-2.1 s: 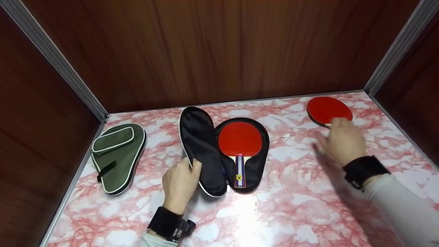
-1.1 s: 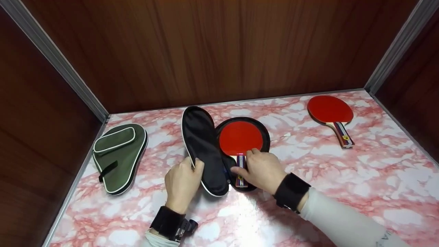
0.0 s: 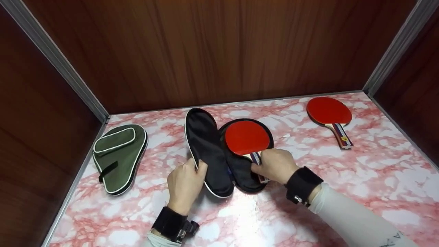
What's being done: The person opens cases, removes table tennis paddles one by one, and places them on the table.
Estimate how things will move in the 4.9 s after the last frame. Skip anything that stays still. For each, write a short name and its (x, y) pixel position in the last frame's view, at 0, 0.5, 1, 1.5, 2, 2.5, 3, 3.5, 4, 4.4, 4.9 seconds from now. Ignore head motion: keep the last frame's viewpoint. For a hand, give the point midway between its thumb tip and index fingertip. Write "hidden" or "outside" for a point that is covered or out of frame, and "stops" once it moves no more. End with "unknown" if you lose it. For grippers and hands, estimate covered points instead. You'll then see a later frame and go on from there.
red table tennis paddle: (249, 143) (260, 140) (291, 119) (330, 109) (332, 110) stops
blue paddle case with black lining: (228, 154) (228, 153) (228, 154) (227, 154) (228, 154) (228, 153) (228, 154) (232, 152) (238, 152) (244, 149) (244, 152)
left hand: (201, 166) (201, 166) (200, 166) (200, 166) (200, 166) (201, 166) (201, 166) (209, 160) (222, 157) (239, 155) (253, 160)
right hand: (265, 167) (280, 158) (310, 141) (344, 129) (350, 127) (353, 131) (352, 131) (328, 125) (302, 134) (287, 139) (287, 142)

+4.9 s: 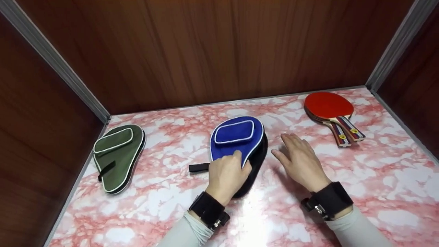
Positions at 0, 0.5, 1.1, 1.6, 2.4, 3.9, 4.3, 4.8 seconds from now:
blue paddle case with black lining: (237, 151) (238, 155) (236, 155) (218, 148) (183, 134) (170, 136) stops
left hand: (246, 160) (252, 169) (253, 179) (238, 165) (205, 144) (178, 136) (142, 147) (132, 155)

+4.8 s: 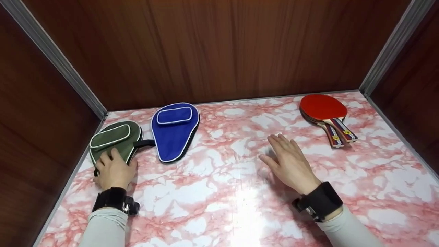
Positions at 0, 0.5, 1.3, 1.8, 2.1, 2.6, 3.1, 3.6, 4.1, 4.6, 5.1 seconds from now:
green paddle case: (115, 152) (115, 151) (115, 150) (120, 137) (138, 132) (180, 132) (210, 141) (226, 149) (240, 151) stops
left hand: (128, 151) (129, 149) (126, 150) (131, 141) (147, 137) (186, 143) (213, 151) (227, 159) (243, 161) (248, 157) (247, 155)

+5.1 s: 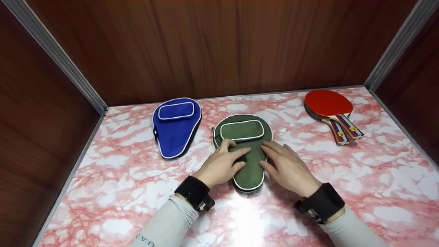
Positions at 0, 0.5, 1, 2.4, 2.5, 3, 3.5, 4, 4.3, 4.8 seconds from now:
green paddle case: (244, 149) (245, 149) (252, 149) (249, 167) stops
left hand: (251, 152) (256, 153) (255, 164) (266, 162) (263, 162) (255, 162) unknown
right hand: (264, 152) (265, 154) (278, 147) (287, 142) (287, 143) (281, 152) (285, 155) (289, 157) (292, 160) (296, 169)

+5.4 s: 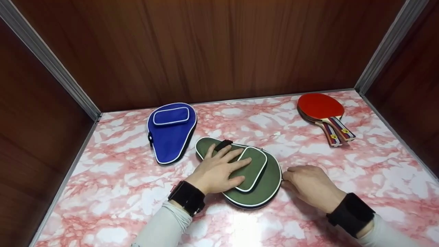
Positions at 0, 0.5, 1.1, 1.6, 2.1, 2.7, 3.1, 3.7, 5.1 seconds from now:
green paddle case: (242, 172) (242, 167) (241, 163) (241, 164) (241, 163) (241, 162) (243, 157) stops
left hand: (251, 166) (247, 175) (248, 171) (248, 171) (248, 171) (245, 168) (244, 164) (245, 161) (247, 162)
right hand: (288, 182) (291, 163) (291, 158) (290, 167) (290, 175) (287, 176) (290, 157) (288, 155) (279, 170)

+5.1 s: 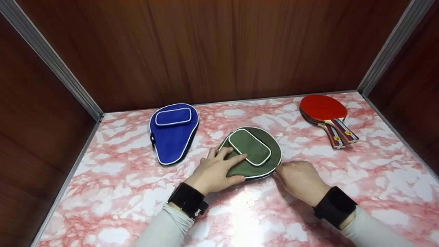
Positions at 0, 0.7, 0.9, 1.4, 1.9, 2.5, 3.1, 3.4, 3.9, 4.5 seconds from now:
left hand: (249, 163) (256, 165) stops
right hand: (282, 171) (288, 150) (288, 152) (283, 158) (276, 167) (272, 179) (277, 167) (279, 168) (284, 179) (280, 192)

